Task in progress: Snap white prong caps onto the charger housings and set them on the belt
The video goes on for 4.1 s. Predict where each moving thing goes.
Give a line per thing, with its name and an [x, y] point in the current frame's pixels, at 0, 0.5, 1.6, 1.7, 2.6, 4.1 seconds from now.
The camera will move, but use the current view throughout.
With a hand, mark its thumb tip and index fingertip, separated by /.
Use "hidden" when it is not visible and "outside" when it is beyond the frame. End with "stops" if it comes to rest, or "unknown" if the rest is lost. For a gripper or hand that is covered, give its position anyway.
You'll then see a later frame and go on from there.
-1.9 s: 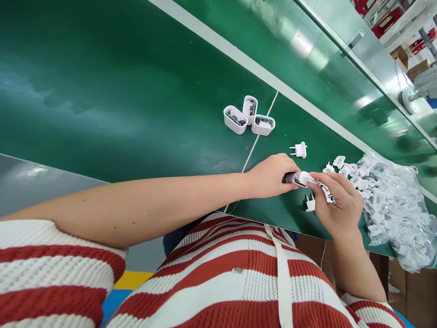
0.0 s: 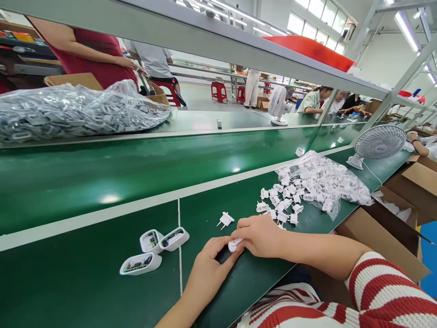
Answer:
white charger housing: [231, 248] [235, 245] [238, 242] [238, 242] [238, 243] [238, 237]
white prong cap: [236, 244] [238, 242] [235, 242] [235, 242] [235, 242] [260, 215]
right hand: [238, 243]/[230, 243] [238, 241]/[231, 241] [241, 236]/[236, 237] [241, 236]/[235, 237] [241, 234]/[236, 238] [256, 220]/[251, 214]

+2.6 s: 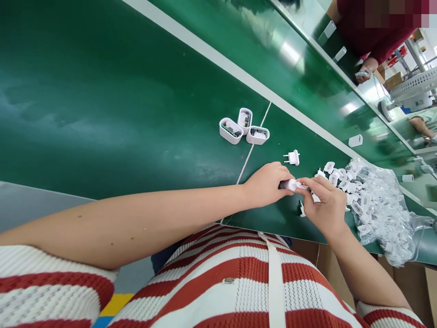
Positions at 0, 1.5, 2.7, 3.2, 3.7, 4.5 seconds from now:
white prong cap: [294, 185] [335, 188] [301, 183] [317, 179] [301, 180] [294, 181]
right hand: [304, 185]/[297, 183] [335, 190]/[324, 178] [304, 184]/[304, 174] [318, 182]/[319, 173] [305, 183]/[305, 179] [301, 182]/[295, 179]

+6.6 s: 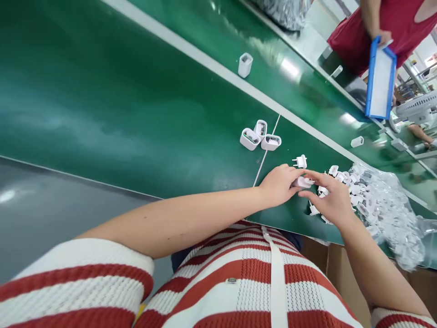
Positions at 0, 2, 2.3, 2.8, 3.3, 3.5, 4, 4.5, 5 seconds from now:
white charger housing: [300, 182] [231, 49] stops
white prong cap: [307, 182] [230, 35] stops
white charger housing: [245, 65] hidden [298, 183] [295, 185] [296, 181] [294, 182] [286, 182] stops
white prong cap: hidden [341, 188] [321, 185] [312, 176] [313, 178] [308, 185] [294, 181] stops
right hand: [301, 188]/[304, 171] [344, 191]/[336, 180] [320, 187]/[320, 179] [312, 181]/[314, 171] [314, 182]/[316, 173] [313, 186]/[309, 181] [301, 182]/[297, 178] [302, 182]/[299, 179] [302, 185]/[297, 182]

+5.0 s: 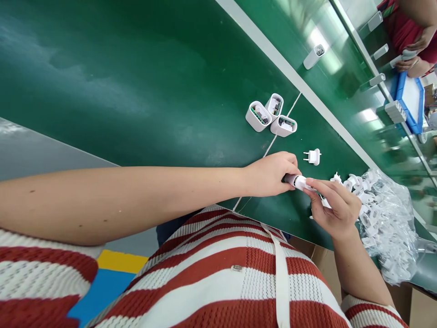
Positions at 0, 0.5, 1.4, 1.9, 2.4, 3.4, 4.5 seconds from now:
white charger housing: [292, 180] [288, 176] [283, 189] [297, 199] [347, 187] hidden hidden
white prong cap: [301, 183] [294, 177] [289, 194] [308, 204] [377, 194] hidden hidden
white charger housing: [313, 56] [313, 56] [313, 56] [313, 56] [311, 109] [309, 186] [306, 178]
white prong cap: [313, 157] [313, 157] [313, 157] [313, 157] [313, 157] [315, 160] [329, 185]
right hand: [310, 187]/[307, 183] [311, 187]/[308, 181] [305, 182]/[300, 179] [306, 182]/[301, 177] [304, 188]/[307, 178] [305, 167]/[304, 160] [320, 190]/[323, 185]

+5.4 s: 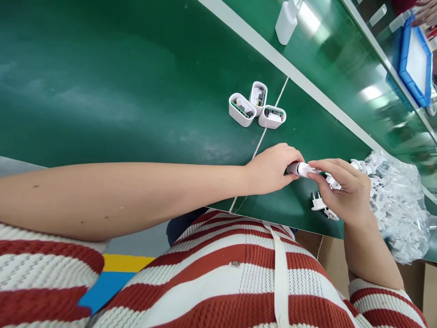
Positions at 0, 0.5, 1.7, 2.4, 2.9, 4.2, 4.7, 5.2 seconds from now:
white charger housing: [296, 169] [292, 169] [325, 10] outside stops
white prong cap: [305, 169] [300, 170] outside outside stops
white charger housing: [272, 117] [272, 117] [272, 117] [272, 117] [294, 132] [309, 169] [298, 171] [297, 170]
white prong cap: hidden hidden [328, 178] [342, 170] [343, 171] [337, 174] [309, 174] [305, 172]
left hand: [298, 175]/[301, 170] [296, 174]/[299, 171] [306, 44]/[304, 28] [293, 109]/[288, 85] [294, 136]/[298, 133] [303, 179]/[322, 157] [300, 188]/[302, 172] [296, 180]/[298, 173]
right hand: [315, 173]/[308, 167] [316, 170]/[301, 170] [324, 178]/[325, 168] [337, 174]/[343, 169] [334, 174]/[348, 169] [334, 177]/[338, 171] [315, 177]/[314, 169] [311, 176]/[307, 169]

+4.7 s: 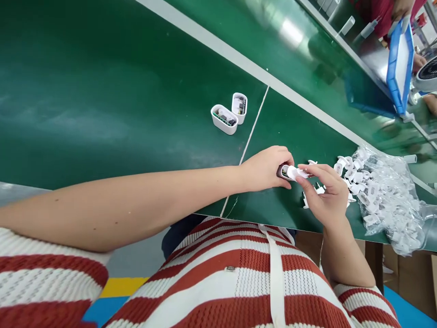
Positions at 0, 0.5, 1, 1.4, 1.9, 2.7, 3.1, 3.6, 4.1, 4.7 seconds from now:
white charger housing: [285, 171] [284, 171] [285, 170] [290, 173] [285, 172] [286, 172] [285, 171] [310, 141] [276, 58] [272, 42]
white prong cap: [294, 173] [284, 172] [285, 170] [289, 164] [282, 170] [284, 171] [284, 171] [323, 136] [280, 45] [275, 24]
white charger housing: [239, 107] [239, 107] [239, 107] [239, 107] [239, 107] [239, 107] [239, 107] [239, 107] [239, 107] [279, 140]
white prong cap: hidden hidden hidden hidden hidden hidden hidden [313, 168] [319, 171] [337, 180]
left hand: [290, 188]/[290, 172] [285, 180]/[286, 174] [286, 179]/[284, 174] [286, 179]/[285, 175] [285, 179]/[285, 176] [288, 177]/[287, 175] [292, 176]/[287, 173] [304, 150]/[309, 139] [284, 74]/[273, 43] [272, 144]/[282, 136]
right hand: [300, 176]/[298, 168] [297, 175]/[292, 168] [301, 171]/[295, 169] [302, 171]/[298, 166] [299, 172]/[294, 171] [294, 173]/[290, 167] [291, 170]/[289, 167] [322, 175]/[323, 165] [318, 175]/[316, 164] [340, 182]/[330, 178]

